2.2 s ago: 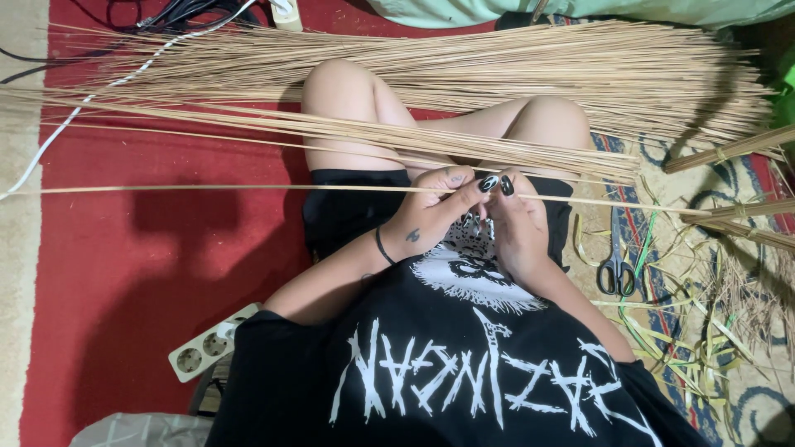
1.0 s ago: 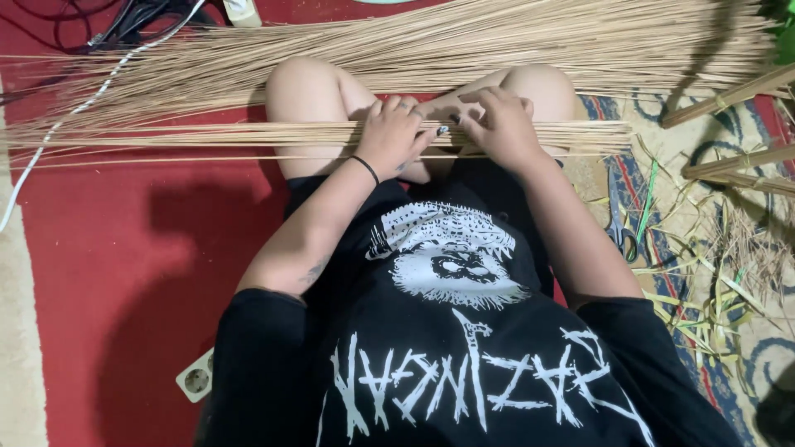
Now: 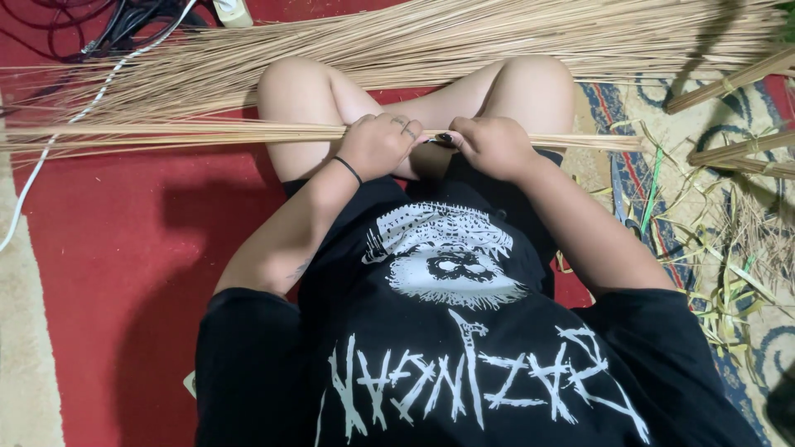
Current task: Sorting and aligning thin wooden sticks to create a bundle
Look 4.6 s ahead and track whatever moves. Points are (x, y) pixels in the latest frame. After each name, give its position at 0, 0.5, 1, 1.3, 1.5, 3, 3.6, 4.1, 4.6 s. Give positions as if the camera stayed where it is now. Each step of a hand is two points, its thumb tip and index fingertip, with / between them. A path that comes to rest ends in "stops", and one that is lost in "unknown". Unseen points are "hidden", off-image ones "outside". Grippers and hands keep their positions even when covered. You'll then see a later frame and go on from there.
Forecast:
small bundle of thin wooden sticks: (329, 133) (426, 149) (369, 136) (315, 161) (318, 146) (306, 155) (348, 162) (355, 164) (384, 175)
left hand: (416, 137)/(409, 132) (438, 153)/(419, 157) (409, 146)/(372, 148) (411, 162)/(425, 148) (397, 154)/(379, 151) (385, 164)/(344, 151) (435, 173)/(381, 156) (453, 183)/(380, 163) (464, 188)/(393, 175)
right hand: (451, 136)/(461, 140) (473, 149)/(487, 130) (514, 139)/(523, 129) (498, 167)/(493, 177) (518, 150)/(531, 138) (605, 162)/(596, 145) outside outside outside

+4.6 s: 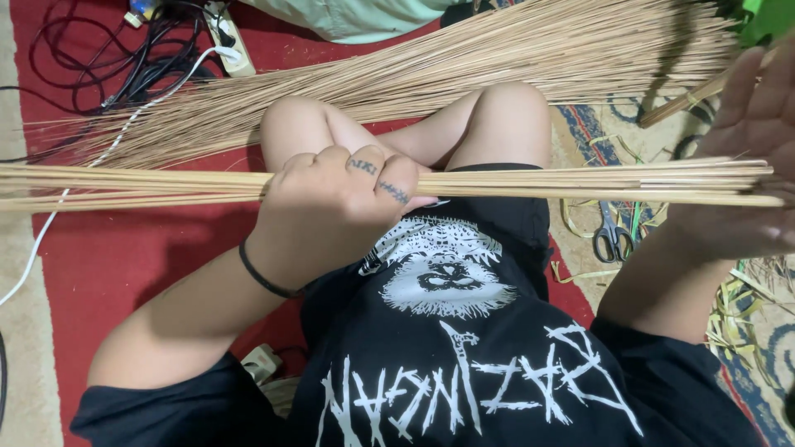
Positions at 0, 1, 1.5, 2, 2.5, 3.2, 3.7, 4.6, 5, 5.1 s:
small bundle of thin wooden sticks: (373, 184) (362, 180) (365, 180) (363, 184) (362, 183) (362, 185) (362, 195) (351, 193) (384, 189) (387, 187)
left hand: (445, 191)/(380, 182) (341, 167)/(352, 175) (343, 165)/(366, 169) (346, 166)/(366, 173) (362, 163)/(366, 185) (376, 169)/(370, 188) (430, 196)/(465, 204) (372, 181)/(396, 190) (409, 174)/(442, 173) (406, 172)/(442, 171)
right hand: outside (709, 141)/(695, 136) (716, 137)/(689, 132) unknown

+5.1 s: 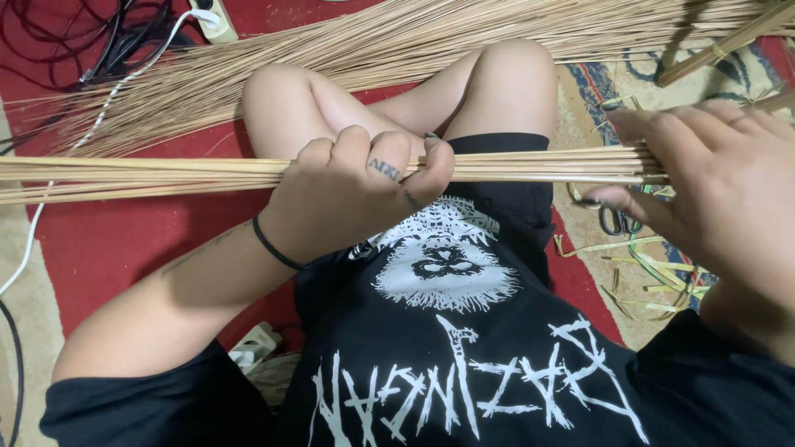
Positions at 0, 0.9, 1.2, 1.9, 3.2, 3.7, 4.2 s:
small bundle of thin wooden sticks: (373, 170) (301, 150) (298, 157) (317, 166) (303, 182) (297, 204) (293, 197)
left hand: (393, 152)/(432, 150) (385, 162)/(326, 155) (397, 164)/(327, 153) (414, 165)/(353, 153) (434, 187)/(372, 166) (430, 211)/(373, 189) (432, 212)/(379, 177)
right hand: (602, 197)/(631, 117) (629, 148)/(655, 144) (645, 133)/(649, 125) unknown

